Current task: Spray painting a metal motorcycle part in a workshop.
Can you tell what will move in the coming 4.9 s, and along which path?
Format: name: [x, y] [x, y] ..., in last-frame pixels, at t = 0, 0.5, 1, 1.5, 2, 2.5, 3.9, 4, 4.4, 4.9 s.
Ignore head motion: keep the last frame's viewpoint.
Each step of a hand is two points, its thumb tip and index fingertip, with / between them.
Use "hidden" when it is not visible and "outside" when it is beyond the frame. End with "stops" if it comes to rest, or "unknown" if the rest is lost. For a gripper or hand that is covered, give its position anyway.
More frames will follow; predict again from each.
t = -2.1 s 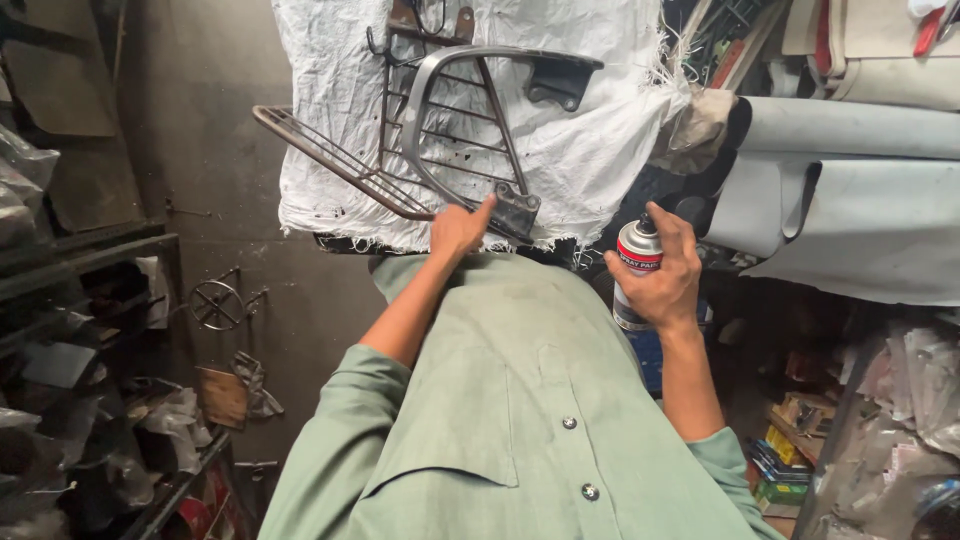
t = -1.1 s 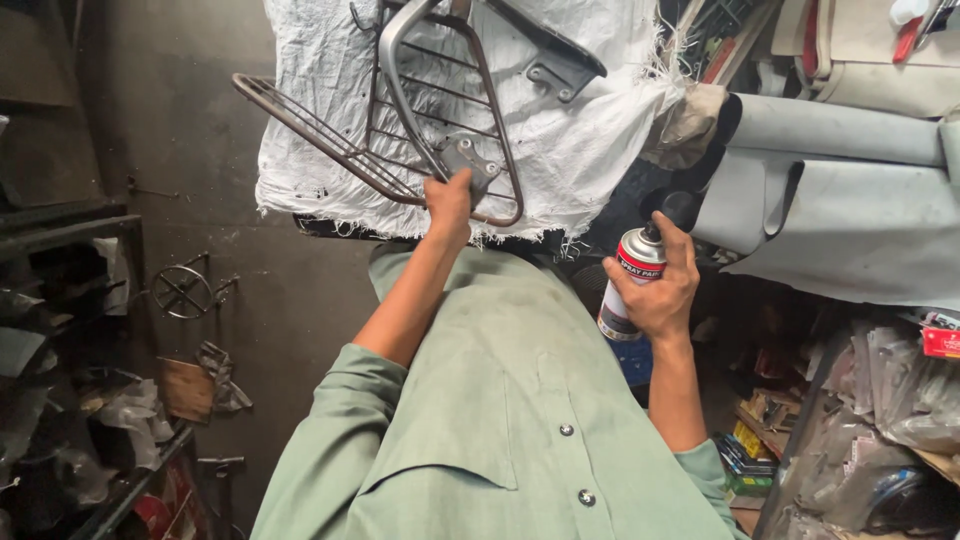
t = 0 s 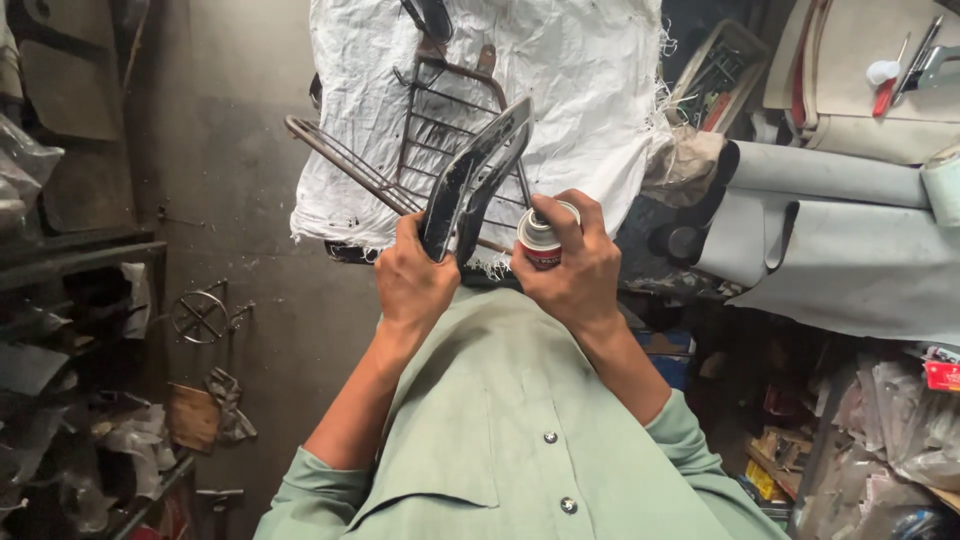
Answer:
U-shaped metal motorcycle grab rail: [477, 172] [483, 170] [485, 168] [492, 167] [496, 156] [482, 152] [442, 153] [430, 154] [430, 154] [428, 162]
red and white spray paint can: [542, 243] [531, 225] [577, 210] [598, 211] [618, 202] [625, 241] [661, 260] [648, 257] [592, 184] [550, 153]
left hand: [442, 247]/[423, 214] [439, 241]/[422, 213] [437, 241]/[421, 211] [437, 241]/[423, 209] [420, 232]/[407, 205] [394, 229]/[383, 201] [354, 228]/[354, 193] [346, 230]/[344, 197] [338, 230]/[328, 201] [340, 231]/[331, 199]
right hand: [519, 243]/[539, 196] [513, 226]/[531, 178] [552, 200]/[582, 153] [575, 195]/[612, 147] [596, 185]/[639, 135] [604, 220]/[637, 177] [628, 237]/[681, 187] [615, 237]/[667, 184] [567, 180]/[597, 121] [529, 156]/[546, 93]

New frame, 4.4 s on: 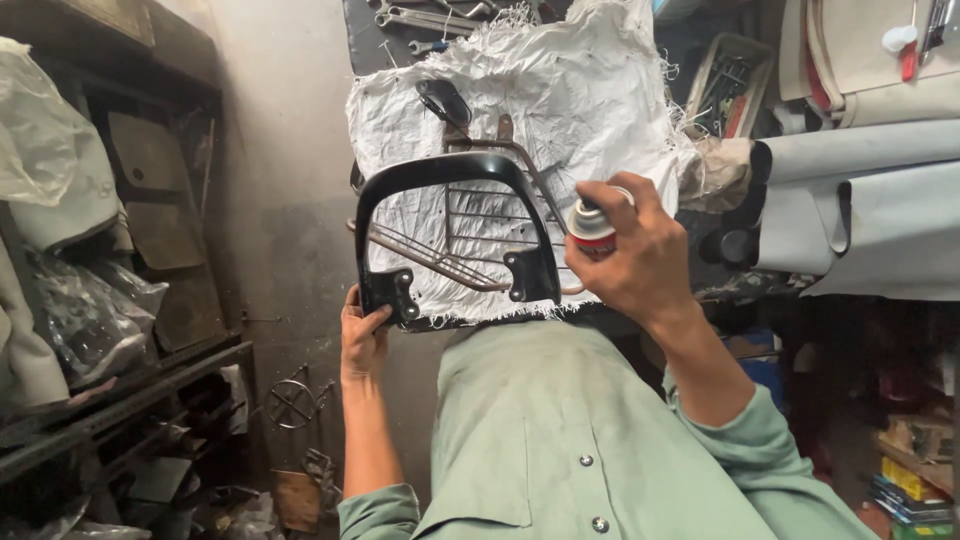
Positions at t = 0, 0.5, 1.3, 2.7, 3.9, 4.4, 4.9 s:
U-shaped metal motorcycle grab rail: [454, 225] [454, 232] [451, 195] [442, 179] [453, 180] [475, 190] [477, 195]
red and white spray paint can: [594, 237] [552, 216] [629, 284] [591, 275] [594, 284] [765, 314] [755, 315]
left hand: [387, 308]/[375, 284] [389, 308]/[377, 282] [395, 291]/[391, 269] [407, 269]/[383, 250] [410, 265]/[389, 247] [398, 281]/[397, 262] [403, 285]/[403, 271]
right hand: [573, 235]/[585, 185] [535, 221]/[536, 170] [611, 283]/[623, 240] [574, 280]/[578, 236] [578, 289]/[589, 243] [756, 295]/[733, 256] [681, 335]/[674, 261]

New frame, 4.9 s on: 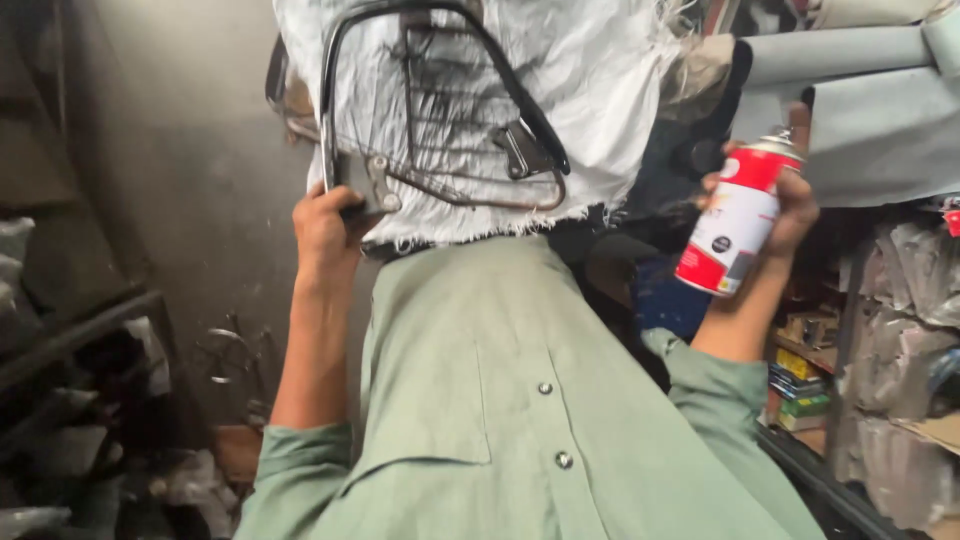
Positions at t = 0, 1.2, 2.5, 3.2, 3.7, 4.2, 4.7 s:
U-shaped metal motorcycle grab rail: [432, 98] [446, 94] [429, 84] [425, 77] [427, 77] [427, 75] [504, 96]
red and white spray paint can: [737, 216] [677, 248] [546, 168] [558, 197] [559, 199] [610, 197] [678, 249]
left hand: [352, 208]/[350, 192] [361, 201]/[362, 175] [367, 198]/[357, 165] [361, 191]/[353, 158] [361, 188]/[352, 162] [362, 191]/[352, 163] [409, 208]/[410, 200]
right hand: [661, 242]/[652, 166] [665, 244]/[666, 175] [529, 176]/[534, 119] [538, 202]/[548, 150] [541, 204]/[553, 152] [578, 168]/[633, 88] [659, 211]/[741, 158]

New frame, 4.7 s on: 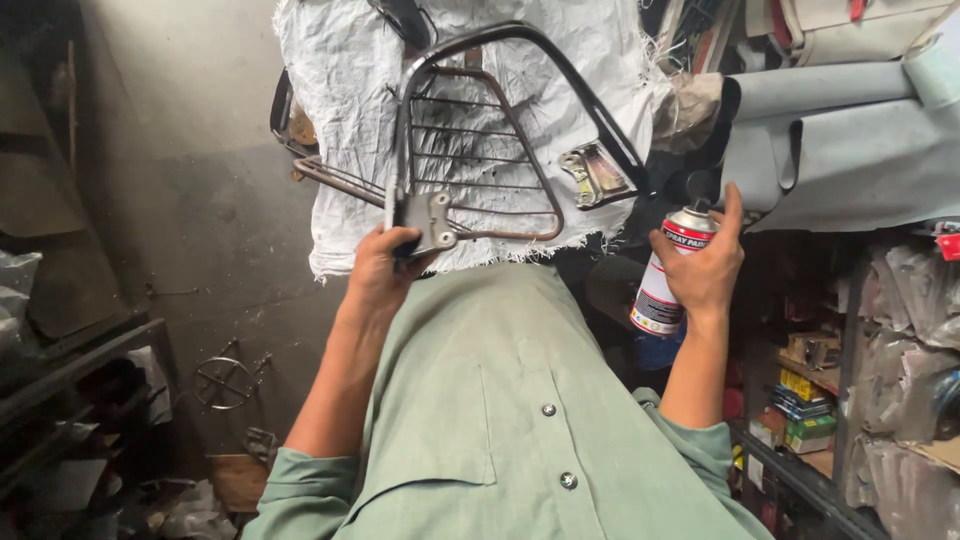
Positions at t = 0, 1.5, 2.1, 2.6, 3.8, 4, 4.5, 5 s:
U-shaped metal motorcycle grab rail: [502, 123] [503, 127] [553, 139] [516, 125] [481, 145] [475, 145] stops
red and white spray paint can: [672, 272] [725, 269] [718, 271] [736, 257] [619, 108] [615, 100] [619, 113] [657, 120]
left hand: [409, 230]/[410, 222] [420, 199]/[435, 191] [504, 172]/[474, 172] [366, 50]/[415, 78] [369, 64]/[388, 82] [368, 66]/[387, 83] [365, 60]/[387, 79] [359, 59]/[384, 78]
right hand: [653, 234]/[731, 185] [700, 238]/[764, 184] [692, 243]/[729, 197] [702, 231]/[756, 181] [597, 117]/[614, 54] [593, 109]/[608, 46] [597, 124]/[611, 66] [632, 125]/[654, 67]

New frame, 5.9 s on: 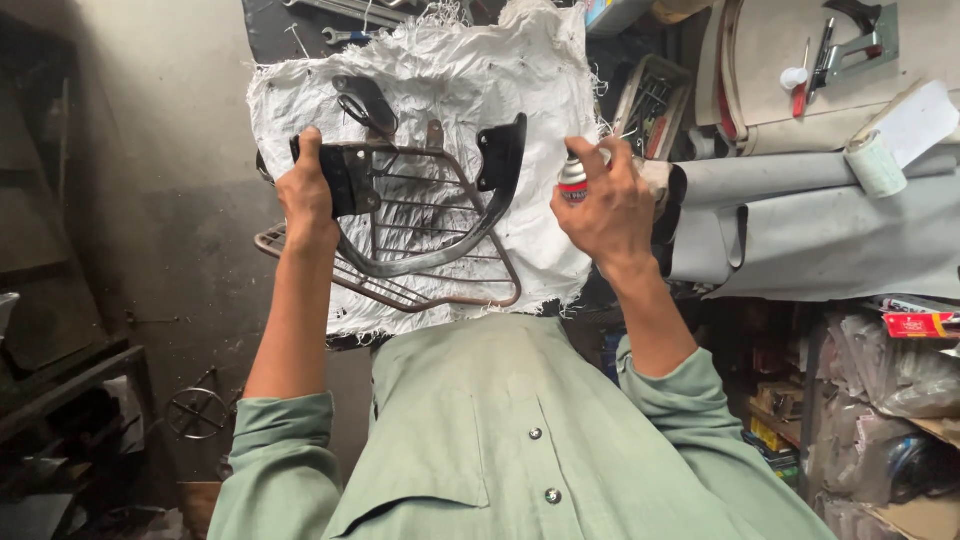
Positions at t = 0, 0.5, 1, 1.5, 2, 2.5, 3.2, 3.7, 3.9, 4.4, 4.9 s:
U-shaped metal motorcycle grab rail: [422, 204] [413, 192] [414, 187] [428, 198] [429, 202] [419, 194] [425, 182] [445, 183] [449, 185] [440, 181] [438, 179]
red and white spray paint can: [579, 186] [562, 229] [523, 250] [509, 227] [513, 229] [490, 235] [486, 261] [480, 274] [531, 253] [552, 302] [562, 310]
left hand: [312, 130]/[322, 142] [303, 125]/[327, 138] [311, 121]/[341, 137] [382, 129]/[383, 173] [395, 134]/[390, 174] [403, 136]/[389, 176] [369, 129]/[371, 171] [379, 133]/[386, 172] [386, 136]/[383, 181] [395, 135]/[372, 184] [378, 135]/[371, 185]
right hand: [557, 190]/[571, 142] [545, 233]/[552, 190] [509, 251]/[510, 212] [497, 235]/[497, 198] [500, 235]/[503, 200] [479, 238]/[483, 203] [470, 263]/[480, 225] [465, 273]/[476, 233] [513, 244]/[525, 208] [534, 274]/[565, 239] [544, 279]/[578, 244]

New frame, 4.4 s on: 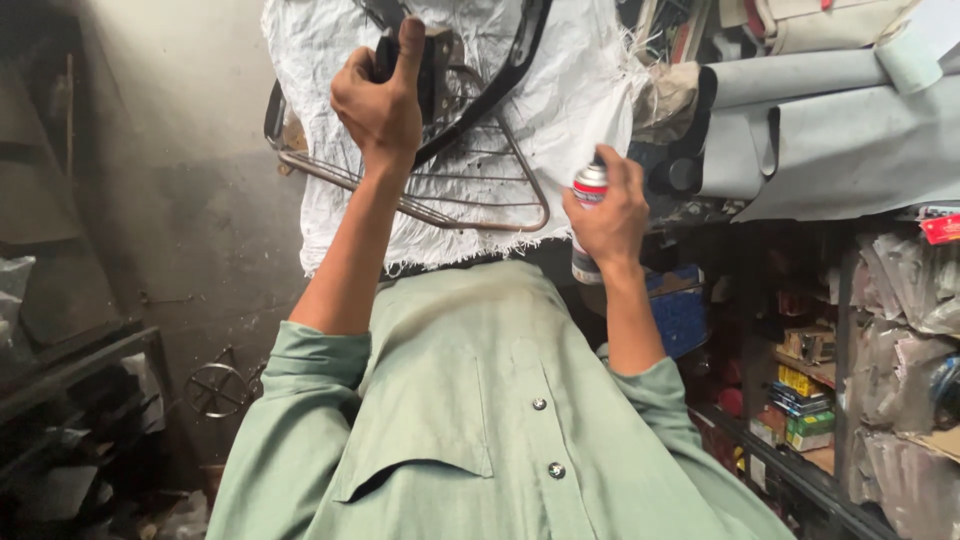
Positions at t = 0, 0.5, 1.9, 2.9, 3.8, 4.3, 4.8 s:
U-shaped metal motorcycle grab rail: [462, 83] [462, 76] [494, 36] outside outside outside outside
red and white spray paint can: [588, 219] [600, 225] [522, 330] [331, 227] [404, 208] [360, 170] [398, 118]
left hand: [410, 27]/[388, 94] [393, 22]/[388, 92] outside outside outside outside outside
right hand: [567, 191]/[600, 146] [578, 195]/[615, 150] [526, 294]/[570, 282] [347, 178]/[414, 191] [380, 196]/[431, 158] [335, 152]/[394, 118] [390, 104]/[439, 89]

